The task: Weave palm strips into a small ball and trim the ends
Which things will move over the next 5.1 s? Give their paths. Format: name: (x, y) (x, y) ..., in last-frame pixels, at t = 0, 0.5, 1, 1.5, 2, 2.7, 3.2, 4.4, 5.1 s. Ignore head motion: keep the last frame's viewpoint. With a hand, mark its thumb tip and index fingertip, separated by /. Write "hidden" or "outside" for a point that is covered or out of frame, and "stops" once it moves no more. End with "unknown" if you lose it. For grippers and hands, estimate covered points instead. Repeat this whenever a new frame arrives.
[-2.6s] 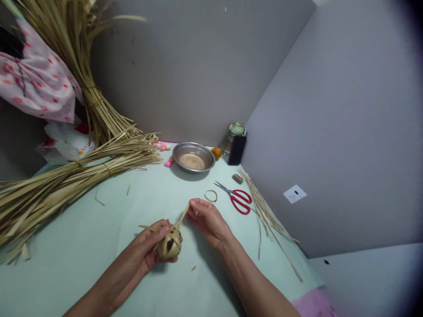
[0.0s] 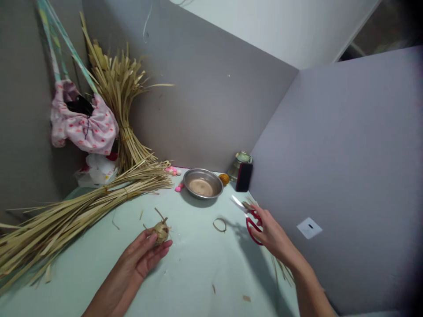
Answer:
woven palm-strip ball: (161, 232) (154, 229) (157, 232) (155, 229) (159, 233) (156, 228) (157, 228) (158, 232) (169, 250)
red-handled scissors: (250, 216) (179, 245) (184, 244) (185, 242) (186, 247) (193, 243) (193, 244) (196, 239) (192, 247)
left hand: (159, 235)/(160, 231) (152, 231)/(156, 220) (158, 235)/(160, 223) (153, 231)/(158, 221) (161, 235)/(162, 223) (157, 232)/(156, 219) (159, 231)/(156, 221) (157, 233)/(159, 225) (163, 243)/(167, 235)
right hand: (251, 226)/(247, 206) (174, 272)/(170, 233) (183, 260)/(177, 231) (173, 265)/(178, 234) (176, 267)/(175, 243) (182, 260)/(183, 250) (181, 261)/(188, 261) (183, 259)/(186, 236) (180, 263)/(183, 242)

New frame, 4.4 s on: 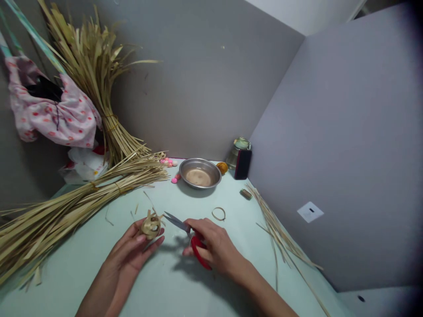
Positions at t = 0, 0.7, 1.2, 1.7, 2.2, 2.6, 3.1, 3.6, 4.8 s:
woven palm-strip ball: (151, 227) (165, 244) (164, 241) (163, 241) (155, 233) (154, 229) (153, 230) (149, 236) (151, 230)
red-handled scissors: (191, 233) (188, 242) (188, 239) (188, 239) (194, 231) (192, 231) (186, 239) (180, 248) (190, 237)
left hand: (149, 229)/(153, 220) (157, 238)/(163, 229) (160, 235)/(170, 233) (161, 234)/(171, 235) (151, 232)/(158, 222) (148, 235)/(152, 220) (160, 237)/(148, 222) (164, 243)/(146, 222) (158, 233)/(156, 218)
right hand: (180, 252)/(183, 228) (178, 256)/(180, 235) (185, 254)/(182, 231) (186, 254)/(181, 233) (184, 239)/(186, 222) (179, 250)/(185, 224) (174, 256)/(179, 234) (169, 266)/(175, 246) (180, 256)/(181, 230)

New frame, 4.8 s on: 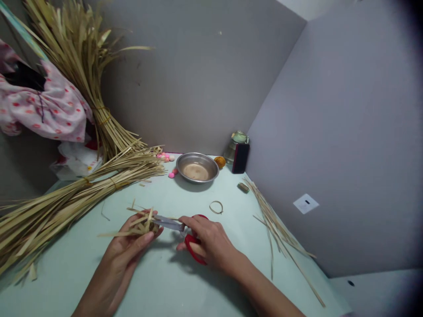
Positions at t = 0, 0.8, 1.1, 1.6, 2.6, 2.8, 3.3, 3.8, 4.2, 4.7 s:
woven palm-strip ball: (147, 225) (158, 236) (163, 241) (162, 241) (147, 224) (145, 225) (146, 229) (149, 232) (152, 234) (153, 233)
red-handled scissors: (187, 230) (189, 236) (188, 239) (187, 242) (189, 229) (187, 232) (183, 243) (181, 241) (179, 241) (181, 244)
left hand: (154, 227)/(151, 212) (165, 237)/(169, 223) (169, 244)/(176, 234) (166, 241)/(175, 240) (155, 225)/(149, 214) (158, 227)/(146, 214) (157, 230)/(143, 219) (159, 231)/(146, 225) (161, 235)/(151, 228) (161, 234)/(151, 227)
right hand: (176, 249)/(178, 223) (179, 265)/(177, 232) (176, 273)/(175, 232) (176, 263)/(175, 241) (180, 245)/(181, 221) (182, 244)/(182, 224) (171, 258)/(175, 250) (173, 253)/(176, 238) (172, 253)/(176, 239) (172, 254)/(175, 249)

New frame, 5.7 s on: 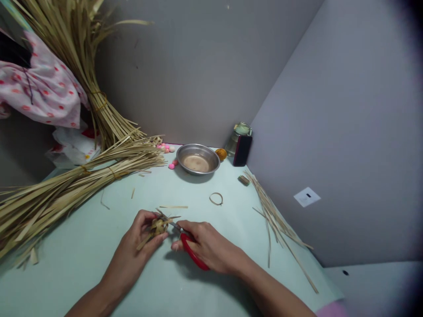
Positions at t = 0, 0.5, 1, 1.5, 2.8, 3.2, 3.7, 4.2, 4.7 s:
woven palm-strip ball: (159, 227) (160, 226) (158, 228) (157, 224) (169, 226) (165, 228) (147, 213) (158, 219) (160, 220)
red-handled scissors: (184, 233) (185, 234) (182, 232) (183, 231) (194, 216) (194, 211) (186, 221) (187, 225) (186, 230)
left hand: (167, 228)/(158, 221) (167, 229)/(159, 220) (165, 230)/(157, 221) (164, 227)/(158, 216) (170, 228)/(170, 219) (166, 222)/(171, 219) (145, 209)/(149, 211) (161, 215)/(157, 216) (163, 219)/(160, 215)
right hand: (178, 241)/(173, 241) (173, 243)/(175, 245) (171, 242)/(172, 238) (175, 241)/(175, 239) (175, 235)/(181, 206) (181, 222)/(182, 209) (176, 235)/(178, 217) (177, 236)/(179, 222) (178, 240)/(182, 237)

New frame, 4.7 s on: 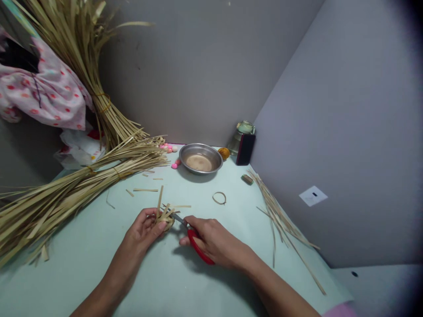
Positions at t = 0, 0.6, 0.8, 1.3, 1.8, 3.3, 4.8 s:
woven palm-strip ball: (165, 219) (167, 221) (169, 216) (164, 216) (152, 209) (155, 215) (156, 211)
left hand: (167, 218)/(164, 215) (168, 218)/(166, 217) (164, 215)/(167, 212) (158, 211)/(157, 209) (145, 207)/(146, 203) (163, 216)/(158, 206) (157, 211)/(156, 199)
right hand: (182, 239)/(186, 237) (185, 236)/(183, 234) (181, 233)/(185, 232) (181, 239)/(187, 242) (181, 243)/(180, 229) (178, 239)/(179, 217) (178, 241)/(182, 214)

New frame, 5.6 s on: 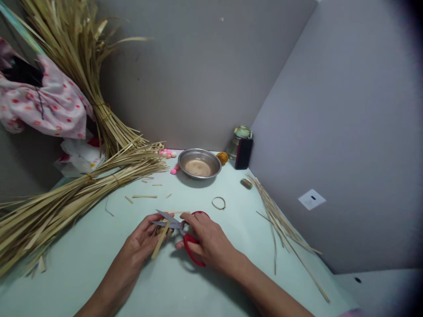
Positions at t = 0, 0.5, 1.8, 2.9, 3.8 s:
woven palm-strip ball: (166, 228) (161, 225) (158, 226) (160, 231) (176, 234)
red-handled scissors: (185, 229) (192, 223) (187, 230) (187, 233) (191, 222)
left hand: (166, 228)/(167, 215) (157, 220)/(164, 215) (160, 220)/(165, 214) (169, 226)/(169, 235) (179, 244)/(176, 222)
right hand: (175, 245)/(178, 221) (180, 230)/(180, 225) (175, 255)/(176, 218) (179, 247)/(177, 230) (180, 243)/(177, 216)

